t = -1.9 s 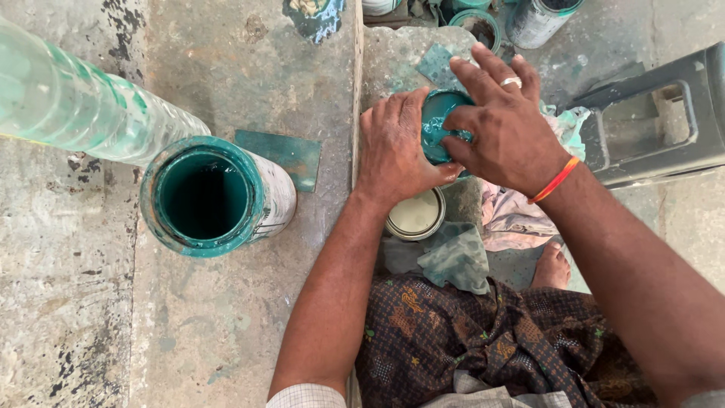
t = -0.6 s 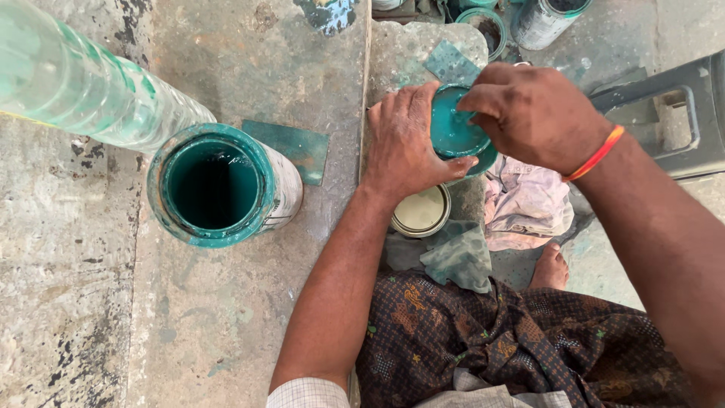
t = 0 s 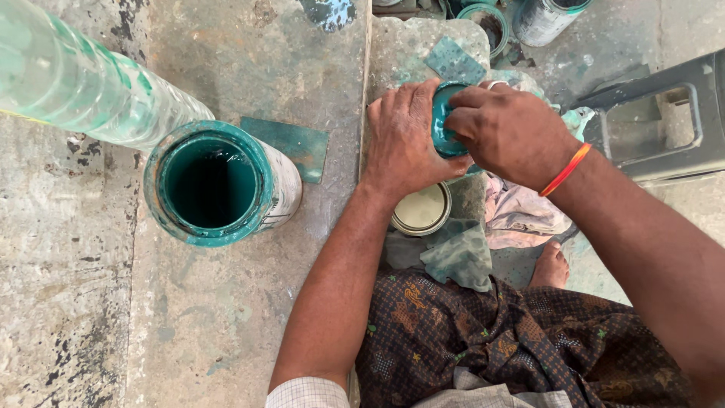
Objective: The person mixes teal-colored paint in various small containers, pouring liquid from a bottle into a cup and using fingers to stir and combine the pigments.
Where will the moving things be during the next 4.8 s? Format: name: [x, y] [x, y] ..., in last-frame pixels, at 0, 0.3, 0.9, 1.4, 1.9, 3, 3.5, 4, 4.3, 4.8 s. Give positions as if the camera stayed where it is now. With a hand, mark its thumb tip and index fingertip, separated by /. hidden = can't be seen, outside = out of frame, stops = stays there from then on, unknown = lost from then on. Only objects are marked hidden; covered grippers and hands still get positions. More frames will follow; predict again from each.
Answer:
right hand: [459, 134]/[456, 121] [479, 111]/[456, 103] [476, 115]/[462, 103] [464, 138]/[451, 120] [485, 114]/[477, 99] [483, 103]/[481, 74] [502, 90]/[489, 57] [504, 94]/[492, 80] [495, 108]/[487, 84] [485, 107]/[467, 86]

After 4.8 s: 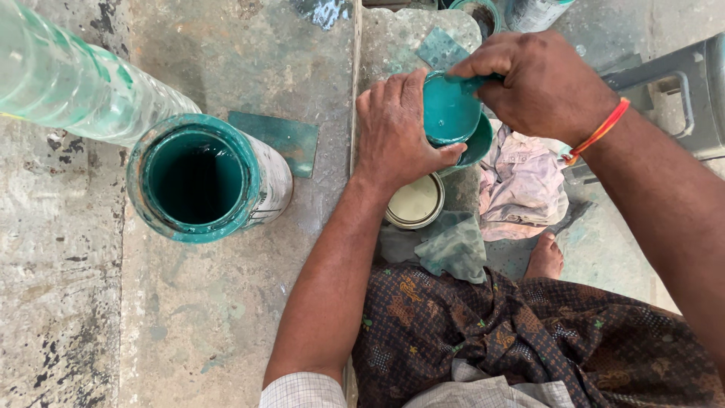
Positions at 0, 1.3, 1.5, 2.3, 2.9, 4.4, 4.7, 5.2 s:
round lid coated in teal paint: [449, 108] [449, 95] [451, 96] [461, 90] [460, 97] [459, 102] [454, 109] [459, 104]
lump of teal paint skin: [476, 83] [472, 90] [475, 93] [492, 103] hidden hidden hidden hidden
left hand: [459, 149]/[421, 68] [440, 133]/[438, 60] [440, 133]/[437, 60] [446, 127]/[444, 52] [447, 141]/[444, 63] [446, 147]/[441, 65] stops
right hand: [475, 95]/[457, 74] [472, 107]/[475, 87] [475, 108]/[474, 91] [481, 116]/[480, 97] [479, 134]/[463, 110] [467, 145]/[444, 109] [477, 141]/[458, 99] [467, 166]/[448, 129]

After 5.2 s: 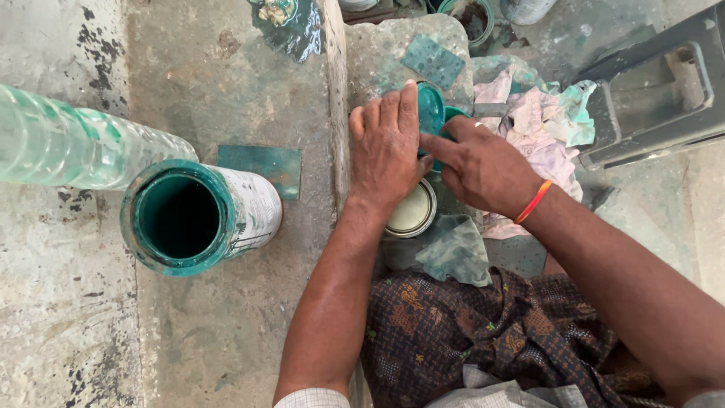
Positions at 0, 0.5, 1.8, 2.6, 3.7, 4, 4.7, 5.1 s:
round lid coated in teal paint: [429, 114] [427, 119] [385, 88] [292, 88] [277, 122] stops
open can of teal paint: [202, 215] [202, 215] [202, 215] [202, 215] [185, 246] [204, 243] [259, 259] [290, 237]
lump of teal paint skin: hidden hidden [478, 72] hidden [287, 36] stops
left hand: [427, 157]/[407, 83] [426, 157]/[414, 83] [429, 119]/[343, 66] [351, 109]/[264, 85] [266, 248]/[109, 276] [272, 238]/[133, 254] [307, 261]/[171, 247] [337, 248]/[226, 206]
right hand: [450, 171]/[427, 137] [457, 147]/[437, 116] [498, 74]/[487, 41] unknown

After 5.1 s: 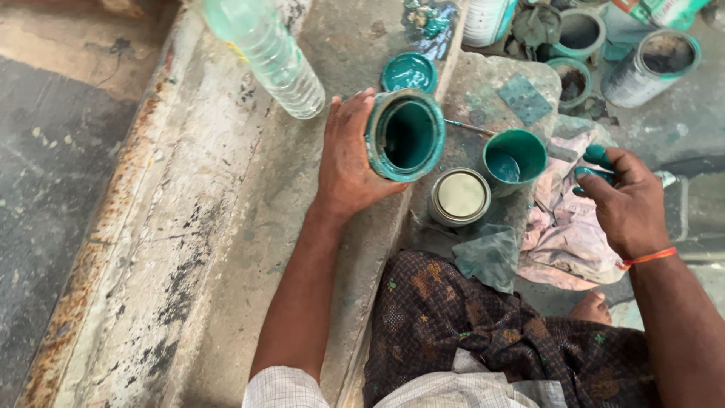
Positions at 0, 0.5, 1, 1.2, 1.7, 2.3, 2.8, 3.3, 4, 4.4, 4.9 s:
open can of teal paint: [397, 137] [496, 105] [483, 85] [486, 86] [494, 86] [497, 80] [498, 75] [503, 75] stops
left hand: [416, 171]/[371, 98] [484, 162]/[530, 80] [478, 123]/[526, 75] [485, 111]/[525, 80] [496, 106]/[531, 84] [499, 103]/[540, 82] [497, 103]/[543, 80] [500, 100]/[555, 82] [506, 107]/[556, 87] [503, 104]/[558, 89] [502, 102]/[560, 88]
right hand: [583, 175]/[587, 157] [623, 167]/[636, 147] [632, 162]/[647, 143] [630, 160]/[647, 141] [623, 157]/[636, 140] [556, 148]/[555, 136] [532, 140]/[533, 127] [533, 142]/[533, 129] [533, 144]/[534, 131] [531, 144]/[532, 130] [533, 147]/[535, 124]

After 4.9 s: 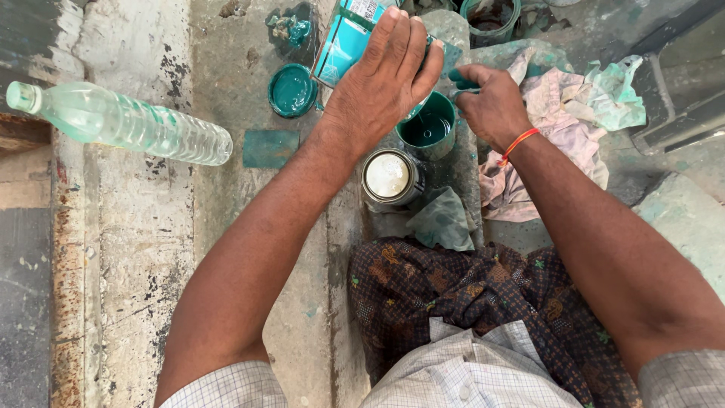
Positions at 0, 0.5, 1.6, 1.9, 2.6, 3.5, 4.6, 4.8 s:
open can of teal paint: [375, 54] [376, 55] [384, 55] [380, 52] [335, 50] [329, 65] [212, 254] [212, 254]
left hand: [396, 74]/[435, 38] [397, 73]/[433, 39] [405, 72]/[436, 37] [405, 69]/[429, 32] [382, 86]/outside [379, 98]/[338, 9] [164, 276]/[98, 287] [103, 207]/[35, 209]
right hand: [459, 98]/[456, 73] [454, 103]/[448, 65] [425, 127]/[415, 91] [423, 130]/[414, 104] [441, 144]/[429, 112] [433, 130]/[418, 96] [434, 139]/[431, 106] [432, 135]/[430, 100]

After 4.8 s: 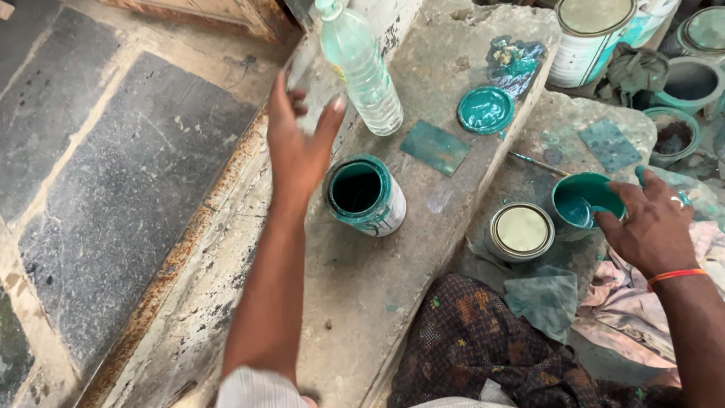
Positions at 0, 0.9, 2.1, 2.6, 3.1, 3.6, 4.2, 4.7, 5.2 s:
clear plastic bottle: [361, 70] [369, 75] [625, 232] [632, 270] [641, 249] [641, 243] [637, 240] [515, 244] [421, 253]
pale green bottle cap: [328, 6] hidden [673, 210] [704, 264] [714, 236] [719, 222] [693, 219] [571, 142] [452, 162]
left hand: [338, 112]/[279, 81] [390, 53]/[351, 24] [670, 272]/[613, 154] [635, 327]/[714, 231] [665, 309]/[653, 163] [663, 301]/[649, 158] [661, 300]/[647, 153] [560, 302]/[487, 162] [467, 289]/[392, 171]
right hand: [596, 216]/[614, 187] [608, 204]/[635, 182] [635, 204]/[681, 173] [678, 282]/[657, 220] [658, 243]/[700, 190] [684, 241]/outside [703, 243]/outside [566, 157]/[581, 123] [456, 181]/[461, 145]

